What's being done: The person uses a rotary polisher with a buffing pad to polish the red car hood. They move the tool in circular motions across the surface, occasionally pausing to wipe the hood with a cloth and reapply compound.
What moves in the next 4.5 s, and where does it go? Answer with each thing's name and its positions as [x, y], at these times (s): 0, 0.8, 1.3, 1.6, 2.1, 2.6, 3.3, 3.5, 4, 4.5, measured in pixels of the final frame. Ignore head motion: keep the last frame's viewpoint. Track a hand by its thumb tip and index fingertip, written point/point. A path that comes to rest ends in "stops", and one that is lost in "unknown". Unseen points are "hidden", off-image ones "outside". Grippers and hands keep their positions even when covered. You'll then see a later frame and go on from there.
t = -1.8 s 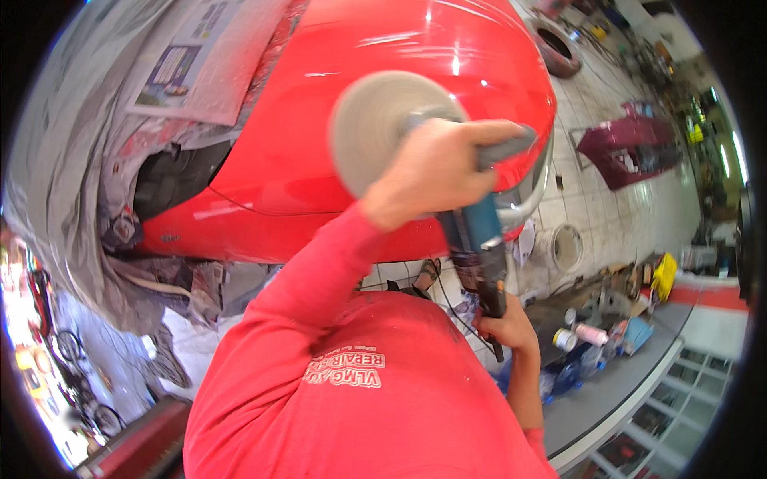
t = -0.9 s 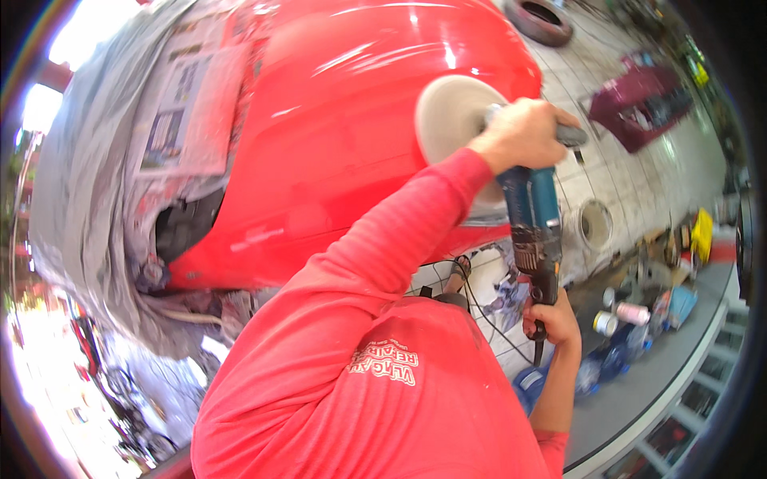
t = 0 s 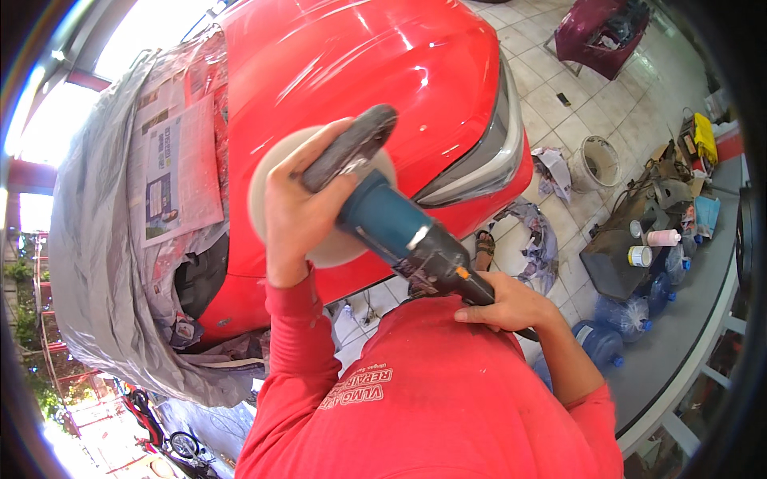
teal rotary polisher with buffing pad: [381, 218] [423, 192] [358, 239] [493, 161] [427, 118] [329, 127] [550, 47] [546, 55] [423, 86] [535, 57]
left hand: [350, 174]/[350, 122] [380, 135]/[388, 89] [300, 207]/[289, 161] [463, 108]/[462, 68] [387, 62]/[357, 51] [274, 95]/[257, 92] [519, 7]/outside [518, 10]/outside [377, 50]/[358, 32] [509, 17]/[495, 1]
right hand: [459, 321]/[458, 300] [494, 282]/[488, 262] [460, 313]/[464, 295] [563, 256]/[557, 246] [546, 185]/[531, 176] [488, 145]/[456, 109] [630, 103]/[617, 86] [626, 117]/[614, 98] [544, 140]/[526, 113] [611, 118]/[596, 96]

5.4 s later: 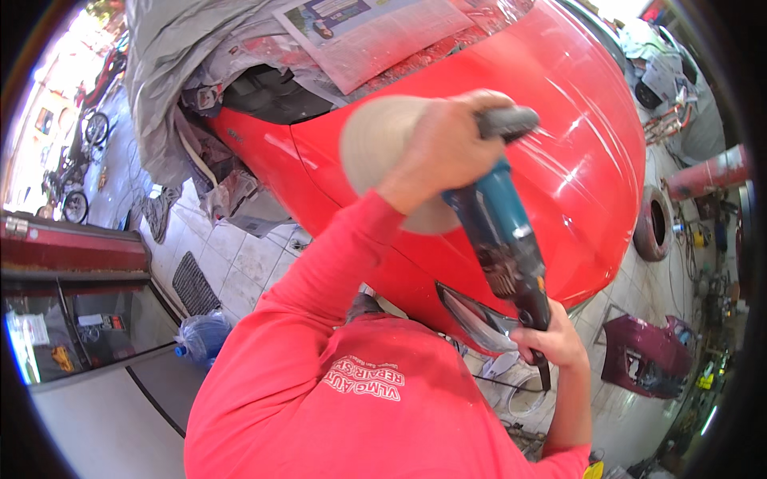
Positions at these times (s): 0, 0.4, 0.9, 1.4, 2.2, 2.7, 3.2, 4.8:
teal rotary polisher with buffing pad: [489, 210] [429, 195] [420, 181] [496, 245] [504, 287] [423, 259] [533, 363] [561, 287]
left hand: [492, 139]/[502, 112] [411, 115]/[422, 83] [390, 110]/[396, 80] [504, 182]/[522, 152] [530, 241]/[549, 217] [437, 207]/[465, 150] [580, 354]/[602, 344] [613, 252]/[612, 223]
right hand: [511, 339]/[511, 308] [466, 348]/[464, 309] [464, 320]/[460, 306] [492, 366]/[490, 341] [457, 395]/[466, 370] [401, 383]/[403, 353] [459, 430]/[461, 430] [537, 398]/[548, 384]

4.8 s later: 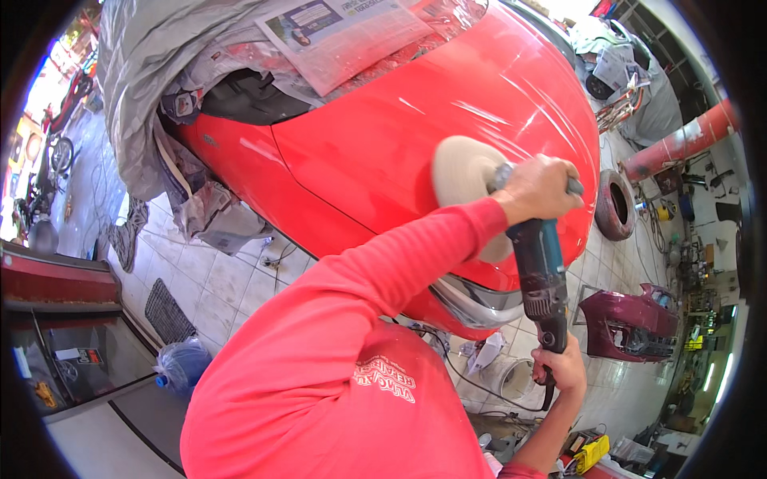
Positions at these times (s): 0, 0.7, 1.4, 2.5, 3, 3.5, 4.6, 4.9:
teal rotary polisher with buffing pad: [536, 245] [466, 146] [493, 147] [594, 229] [573, 216] [492, 149] [576, 240] [526, 186]
left hand: [577, 204]/[572, 182] [493, 96]/[488, 81] [531, 111]/[499, 96] [619, 218]/[616, 206] [603, 197]/[596, 182] [522, 109]/[512, 100] [615, 233]/[604, 213] [572, 163]/[555, 148]
right hand: [535, 356]/[542, 341] [446, 285]/[443, 252] [447, 270]/[449, 240] [540, 303]/[540, 290] [506, 290]/[513, 268] [427, 263]/[434, 231] [521, 315]/[526, 291] [474, 296]/[480, 263]

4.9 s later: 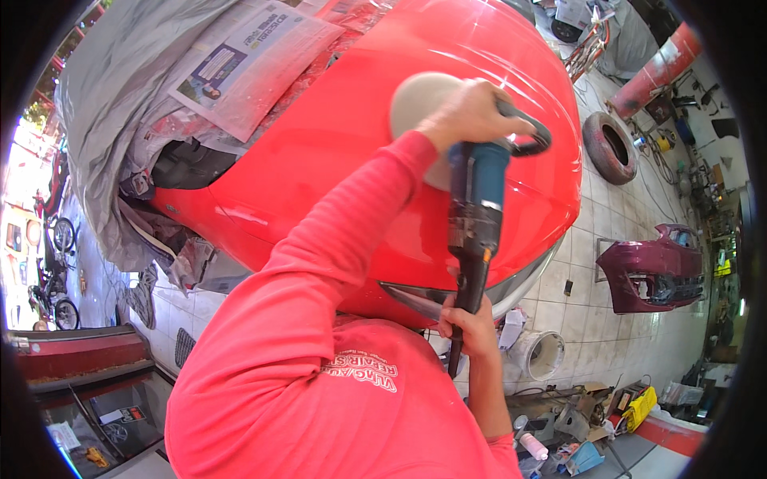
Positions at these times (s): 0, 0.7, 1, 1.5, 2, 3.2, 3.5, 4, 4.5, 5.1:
teal rotary polisher with buffing pad: [479, 176] [433, 172] [549, 218] [548, 238] [362, 156] [523, 197] [435, 150] [426, 69] [436, 77] [393, 115]
left hand: [528, 133]/[507, 119] [468, 109]/[446, 99] [594, 191]/[574, 172] [596, 209]/[580, 187] [380, 83]/[364, 82] [550, 147]/[538, 126] [413, 78]/[394, 65] [403, 16]/[393, 15] [395, 20]/[383, 18] [334, 58]/[317, 50]
right hand: [444, 312]/[450, 271] [428, 324]/[421, 284] [509, 338]/[504, 306] [506, 347]/[505, 312] [391, 306]/[402, 257] [530, 322]/[535, 296] [527, 257]/[530, 236] [544, 158]/[530, 139] [559, 163]/[543, 141] [524, 197]/[515, 175]

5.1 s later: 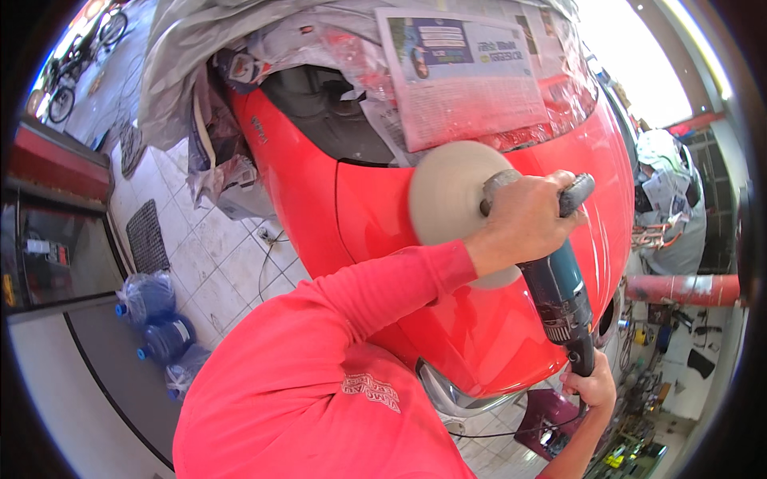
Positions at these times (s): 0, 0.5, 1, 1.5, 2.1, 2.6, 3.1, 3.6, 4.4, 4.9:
teal rotary polisher with buffing pad: [551, 275] [501, 291] [533, 289] [544, 290] [616, 227] [617, 223] [622, 204] [621, 186] [623, 195] [615, 221]
left hand: [576, 216]/[567, 181] [516, 241]/[513, 197] [562, 237]/[559, 196] [565, 232]/[560, 192] [621, 170]/[618, 163] [622, 171]/[622, 161] [630, 159]/[633, 152] [634, 153]/[635, 147] [636, 161]/[636, 152] [629, 175]/[629, 170]
right hand: [561, 379]/[566, 360] [526, 393]/[528, 370] [540, 392]/[543, 371] [556, 390]/[559, 367] [644, 339]/[641, 319] [645, 332]/[641, 312] [640, 298]/[636, 283] [632, 279]/[630, 267] [629, 283]/[626, 269] [624, 316]/[622, 301]

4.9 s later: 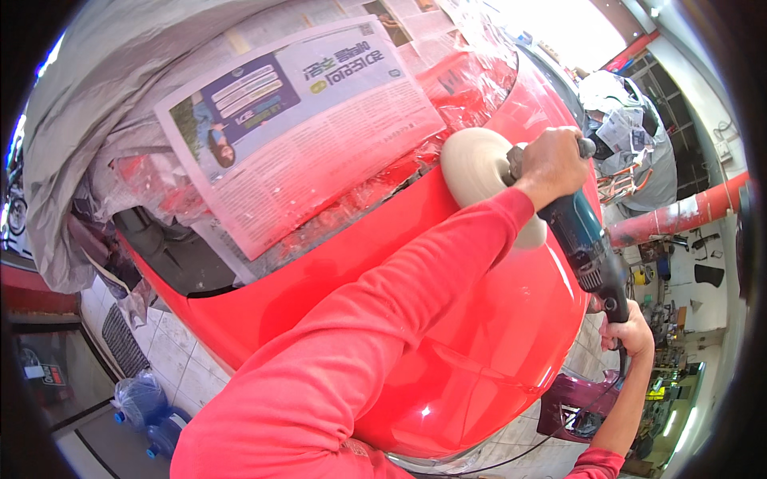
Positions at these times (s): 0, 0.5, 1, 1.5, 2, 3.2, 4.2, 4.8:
teal rotary polisher with buffing pad: [572, 223] [580, 215] [578, 203] [575, 239] [575, 196] [572, 247] [572, 247] [557, 267]
left hand: [577, 159]/[577, 150] [582, 153]/[581, 145] [581, 142]/[581, 130] [576, 167]/[576, 153] [579, 143]/[580, 133] [569, 169]/[568, 157] [564, 164]/[561, 154] [547, 182]/[546, 167]
right hand: [606, 333]/[601, 312] [618, 329]/[611, 306] [617, 314]/[610, 292] [625, 357]/[619, 331] [610, 314]/[605, 296] [627, 372]/[620, 342] [633, 367]/[627, 340] [617, 389]/[613, 360]

